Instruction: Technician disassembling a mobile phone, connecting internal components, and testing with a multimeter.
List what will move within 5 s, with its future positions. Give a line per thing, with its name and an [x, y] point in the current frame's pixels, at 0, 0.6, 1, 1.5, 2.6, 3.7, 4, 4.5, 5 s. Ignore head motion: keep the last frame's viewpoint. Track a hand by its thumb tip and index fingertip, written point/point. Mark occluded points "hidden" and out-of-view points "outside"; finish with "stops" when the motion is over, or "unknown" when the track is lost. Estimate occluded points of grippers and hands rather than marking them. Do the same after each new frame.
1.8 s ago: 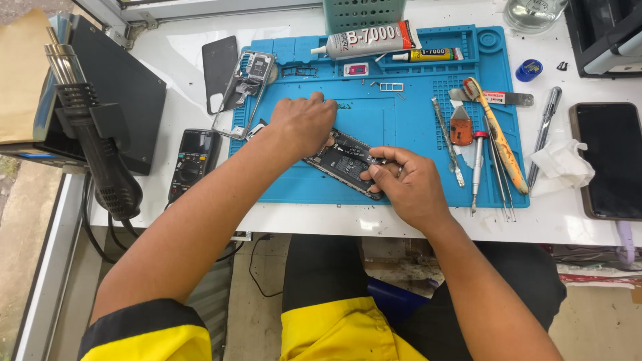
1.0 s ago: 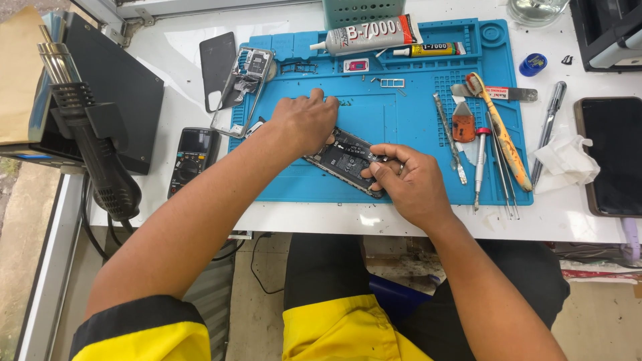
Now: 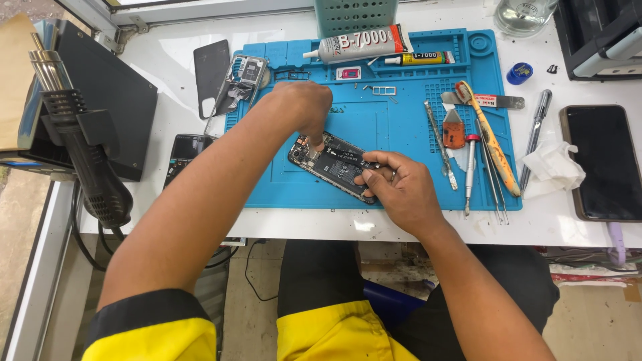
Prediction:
left hand: [320, 140]/[316, 121] [317, 142]/[326, 111] [319, 139]/[328, 115] [319, 139]/[332, 116] [322, 152]/[311, 129] [326, 141]/[319, 130] [323, 149]/[304, 129] [323, 147]/[300, 126] [320, 141]/[312, 122]

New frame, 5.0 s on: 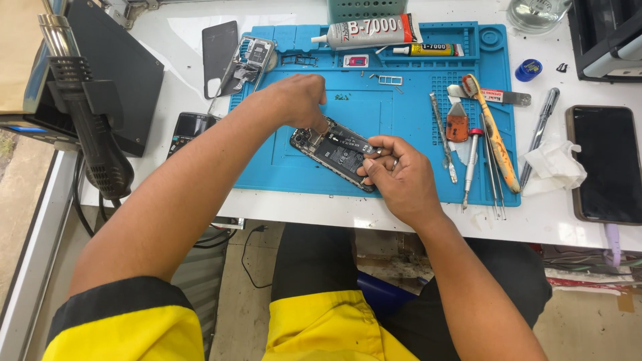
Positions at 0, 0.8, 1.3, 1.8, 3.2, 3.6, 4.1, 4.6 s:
left hand: [323, 128]/[316, 108] [340, 134]/[342, 132] [368, 187]/[370, 156] [373, 197]/[370, 158] [377, 200]/[376, 160] [376, 200]/[377, 159] [382, 203]/[372, 163] [389, 200]/[376, 161]
right hand: [369, 165]/[370, 145] [391, 165]/[390, 136] [431, 154]/[430, 124] [432, 152]/[434, 126] [420, 158]/[422, 134] stops

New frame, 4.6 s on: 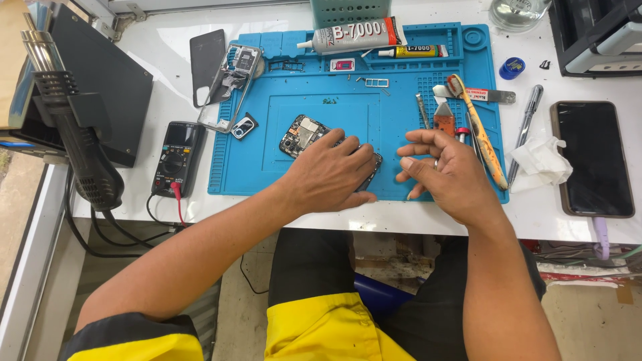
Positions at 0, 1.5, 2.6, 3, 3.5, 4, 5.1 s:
left hand: [379, 201]/[365, 163] [357, 194]/[359, 162] [360, 195]/[363, 161] [359, 194]/[362, 161] [368, 192]/[357, 165] [379, 189]/[358, 166] [377, 193]/[359, 163]

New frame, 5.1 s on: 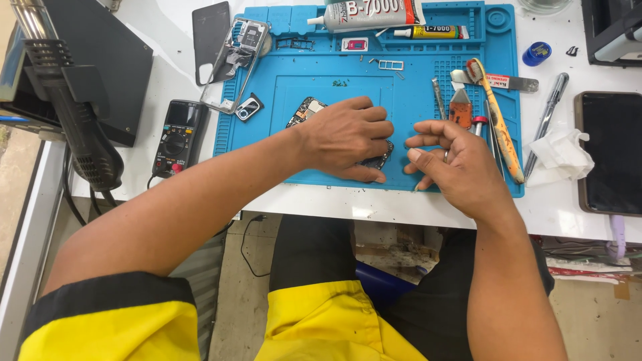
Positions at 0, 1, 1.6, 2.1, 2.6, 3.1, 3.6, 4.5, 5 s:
left hand: [387, 181]/[369, 149] [365, 181]/[364, 144] stops
right hand: [412, 153]/[413, 130] [387, 143]/[384, 136] [386, 145]/[383, 138] [384, 145]/[384, 139] [389, 143]/[387, 137] stops

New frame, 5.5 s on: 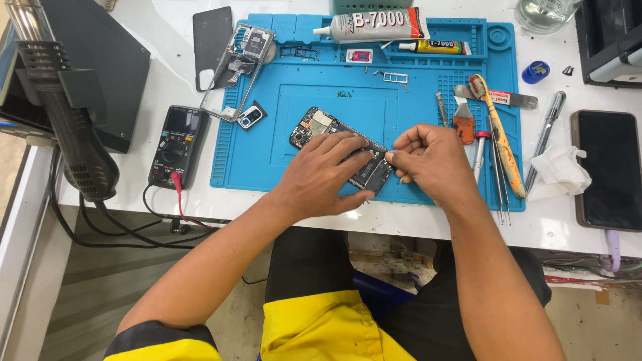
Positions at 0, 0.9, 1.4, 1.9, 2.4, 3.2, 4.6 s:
opened smartphone with exposed battery and circuit board: [341, 150] [344, 151] [343, 149] [345, 147] [344, 149] [361, 138] [375, 144]
left hand: [373, 195]/[370, 158] [364, 182]/[356, 168] [312, 180]/[309, 184] [314, 185]/[309, 193] [315, 189]/[310, 196] [362, 138]/[361, 117] [380, 136]/[384, 139]
right hand: [390, 158]/[394, 152] [401, 156]/[400, 149] [357, 182]/[379, 138] [354, 186]/[387, 127] [364, 177]/[362, 154] [379, 162]/[381, 150] [410, 142]/[402, 131]

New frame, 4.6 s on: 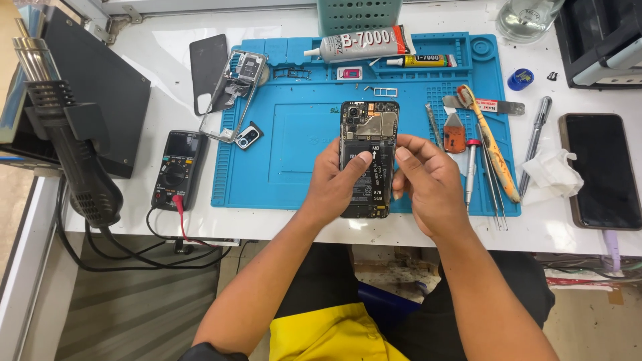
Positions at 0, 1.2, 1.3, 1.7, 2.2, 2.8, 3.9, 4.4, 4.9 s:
opened smartphone with exposed battery and circuit board: [367, 158] [351, 150] stops
left hand: [371, 151]/[375, 154] [351, 137]/[354, 137] stops
right hand: [401, 154]/[393, 144] [383, 198]/[373, 187] stops

